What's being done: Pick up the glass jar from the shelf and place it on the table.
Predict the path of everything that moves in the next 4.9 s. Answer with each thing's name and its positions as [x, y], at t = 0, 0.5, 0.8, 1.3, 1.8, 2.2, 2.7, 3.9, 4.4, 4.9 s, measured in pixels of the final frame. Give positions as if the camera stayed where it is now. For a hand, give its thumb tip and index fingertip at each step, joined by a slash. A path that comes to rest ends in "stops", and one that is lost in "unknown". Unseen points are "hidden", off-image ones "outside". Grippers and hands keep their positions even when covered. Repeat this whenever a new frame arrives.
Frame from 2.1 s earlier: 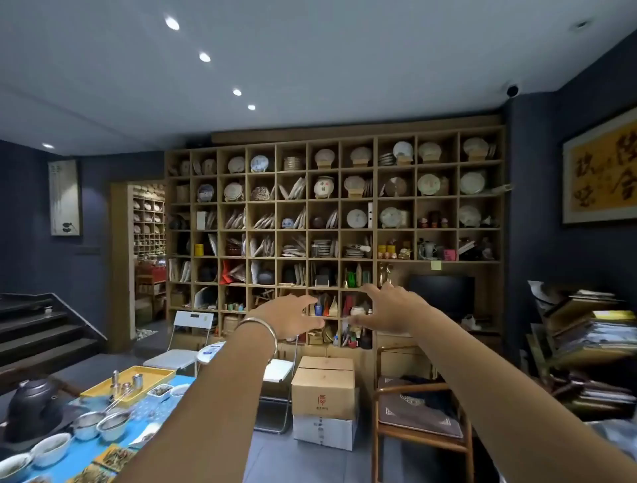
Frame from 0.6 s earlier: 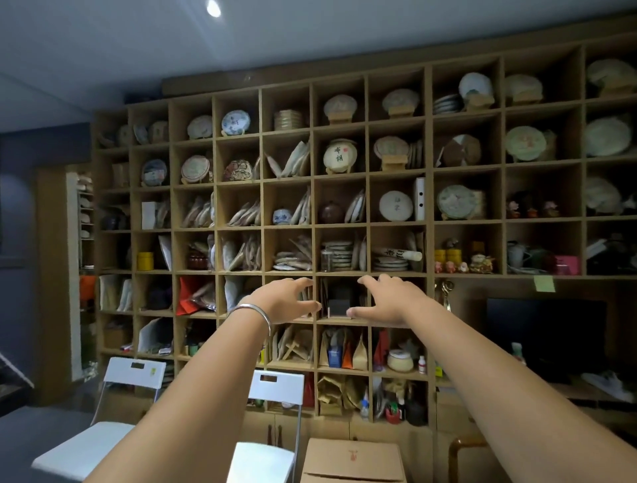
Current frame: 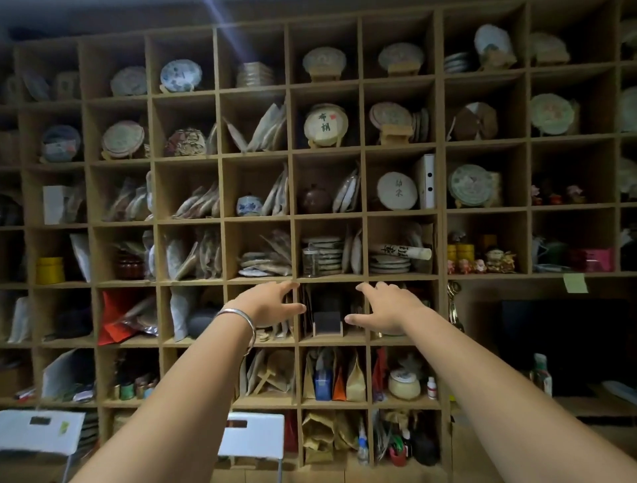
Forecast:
clear glass jar: [311, 263] [311, 263] [311, 263] [311, 263] [313, 261] [313, 261] [308, 252] outside hidden hidden
glass lid with knob: [311, 250] [311, 250] [311, 250] [311, 250] [311, 248] [312, 250] [306, 238] outside hidden hidden
left hand: [304, 306]/[297, 280] [302, 274]/[300, 258] [303, 271]/[302, 258] [311, 247]/[306, 237] [317, 248]/[303, 244] [321, 253]/[304, 250] [316, 243]/[304, 238] outside unknown
right hand: [344, 316]/[357, 283] [325, 278]/[338, 260] [328, 273]/[337, 259] [323, 261]/[330, 254] [306, 266]/[318, 262] [304, 267]/[316, 263] [299, 261]/[313, 252] outside unknown

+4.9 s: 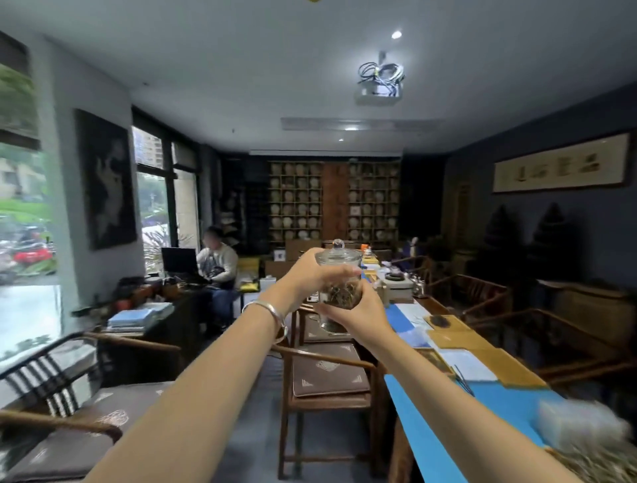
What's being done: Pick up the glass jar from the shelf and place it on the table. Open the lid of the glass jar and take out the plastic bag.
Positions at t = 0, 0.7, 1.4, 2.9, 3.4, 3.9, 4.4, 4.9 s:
clear glass jar: [340, 287] [346, 260] [415, 255] [477, 391] [458, 391] stops
glass lid with knob: [339, 254] [346, 242] [416, 240] [479, 382] [459, 384] [459, 384] [458, 379] [458, 377]
left hand: [358, 275]/[357, 270] [354, 251]/[352, 252] [419, 248]/[418, 246] [463, 378]/[481, 371] [448, 382]/[467, 377] [449, 383]/[467, 382] [453, 384]/[467, 378] [453, 385]/[469, 383]
right hand: [315, 306]/[338, 282] [331, 266]/[346, 257] [402, 257]/[415, 252] [458, 383]/[477, 387] [445, 383]/[462, 380] [449, 362]/[473, 375] [449, 370]/[469, 375] [449, 368]/[468, 374]

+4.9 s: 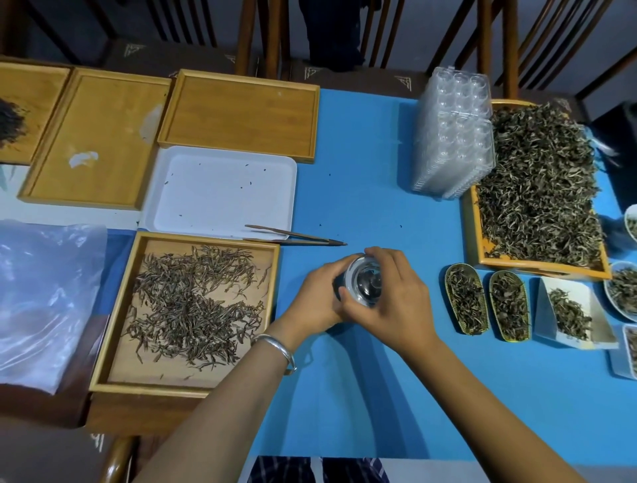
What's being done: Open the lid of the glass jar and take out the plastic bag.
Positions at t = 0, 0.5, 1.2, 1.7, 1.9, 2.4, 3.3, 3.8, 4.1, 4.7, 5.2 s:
clear glass jar: [359, 285] [355, 288] [360, 289] [365, 288] [365, 289] [367, 290] [273, 307] [21, 320] outside [96, 257] [364, 331]
glass lid with knob: [367, 280] [368, 283] [396, 265] [420, 299] [399, 305] [405, 297] stops
translucent plastic bag: [48, 299] [48, 299] [48, 299] [48, 299] [48, 299] [48, 299] [48, 299] [48, 299] [56, 285] [74, 259] [269, 275]
left hand: [366, 299]/[374, 260] [365, 297]/[369, 259] [374, 319]/[373, 263] [373, 322]/[372, 261] [371, 322]/[371, 264] [378, 323]/[370, 264] [223, 333]/[208, 293] [29, 330]/outside [70, 311]/[22, 282] [63, 285]/[48, 256] [260, 298]/[243, 267]
right hand: [341, 291]/[368, 252] [333, 302]/[370, 246] [376, 259]/[380, 248] [443, 283]/[416, 280] [418, 289]/[394, 290] [437, 293]/[422, 290] [250, 328]/[270, 259] [11, 342]/[47, 262] outside/[7, 239] [89, 280]/[132, 208] [336, 349]/[368, 302]

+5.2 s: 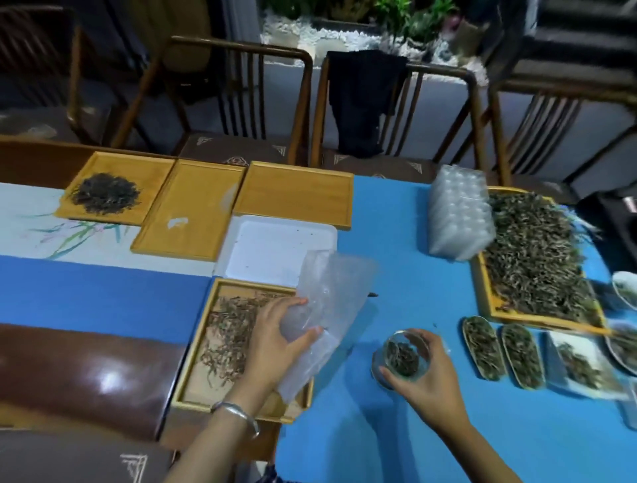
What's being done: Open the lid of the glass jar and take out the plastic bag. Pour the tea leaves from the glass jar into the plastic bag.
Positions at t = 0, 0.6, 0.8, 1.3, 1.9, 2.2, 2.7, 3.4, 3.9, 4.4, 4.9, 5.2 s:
clear glass jar: [401, 359] [421, 390] stops
translucent plastic bag: [326, 312] [371, 315] [363, 309] [363, 316] [350, 310] [358, 305] [352, 310] [363, 325] [359, 330] [358, 331] [360, 331] [353, 338]
left hand: [321, 329]/[308, 304] [371, 346]/[333, 295] [367, 344]/[317, 276] [360, 340]/[337, 290] [363, 338]/[351, 306] [339, 321]/[334, 311] [352, 348]/[346, 319] [337, 322]/[331, 325] [332, 324]/[311, 297] [376, 377]/[342, 292] [366, 369]/[341, 302] [354, 374]/[332, 309]
right hand: [378, 375]/[403, 336] [391, 344]/[402, 307] [382, 307]/[378, 295] [435, 261]/[407, 274] [360, 307]/[356, 315] [400, 297]/[396, 302] [363, 316]/[374, 292] [399, 324]/[391, 307] [397, 327]/[397, 306] [371, 336]/[375, 325] [466, 341]/[449, 332] [412, 431]/[431, 388]

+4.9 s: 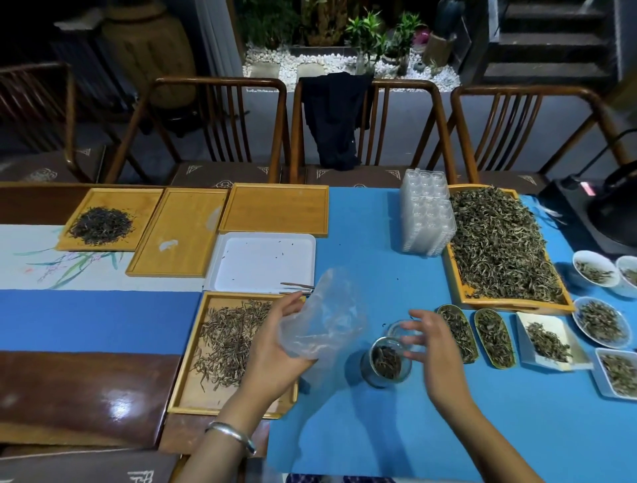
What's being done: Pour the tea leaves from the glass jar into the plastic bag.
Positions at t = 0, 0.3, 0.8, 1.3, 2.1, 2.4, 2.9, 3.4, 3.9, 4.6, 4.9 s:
clear glass jar: [385, 362] [385, 362] [389, 357] [391, 283] [350, 304] [349, 318] [341, 327] [331, 329] [338, 321] [337, 319] [332, 317]
translucent plastic bag: [323, 321] [321, 329] [326, 341] [334, 325] [326, 324] [322, 329] [330, 337] [330, 341] [331, 340] [338, 346] [339, 345]
left hand: [330, 353]/[305, 296] [323, 361]/[300, 304] [330, 378]/[309, 316] [337, 352]/[319, 294] [332, 344]/[315, 293] [337, 347]/[322, 300] [342, 358]/[326, 308] [345, 360]/[324, 309] [341, 352]/[324, 304] [340, 354]/[325, 314] [342, 355]/[328, 310]
right hand: [417, 320]/[405, 316] [389, 413]/[406, 373] [364, 381]/[387, 348] [390, 333]/[398, 270] [384, 341]/[377, 290] [384, 351]/[373, 296] [381, 354]/[361, 295] [379, 338]/[345, 290] [384, 333]/[352, 285] [393, 309]/[350, 281] [388, 286]/[348, 270]

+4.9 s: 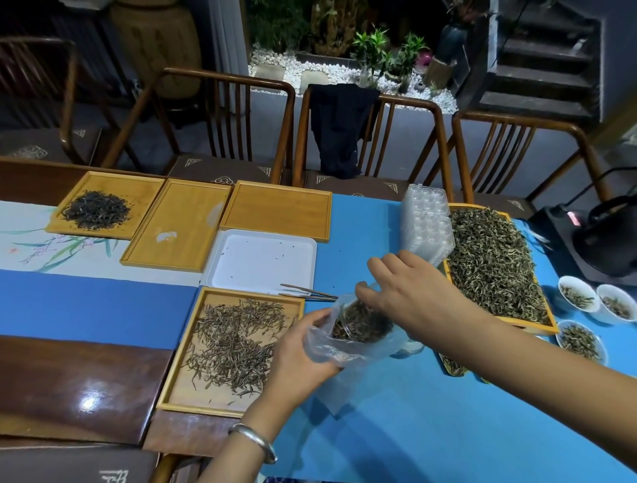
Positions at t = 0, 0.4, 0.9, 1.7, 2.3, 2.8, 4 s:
clear glass jar: [366, 319] [369, 319] [378, 319] [396, 322] [410, 332] [390, 310] [392, 305]
translucent plastic bag: [344, 350] [343, 351] [343, 356] [340, 363] [339, 371] [340, 370] [338, 362]
left hand: [347, 359]/[335, 314] [351, 363]/[338, 312] [350, 369]/[335, 323] [354, 374]/[335, 325] [351, 384]/[333, 332] [354, 377]/[336, 331] [350, 365]/[329, 323]
right hand: [405, 294]/[361, 276] [407, 291]/[362, 276] [417, 305]/[373, 282] [403, 356]/[392, 296] [406, 363]/[408, 304] [425, 320]/[387, 282] [409, 328]/[389, 274]

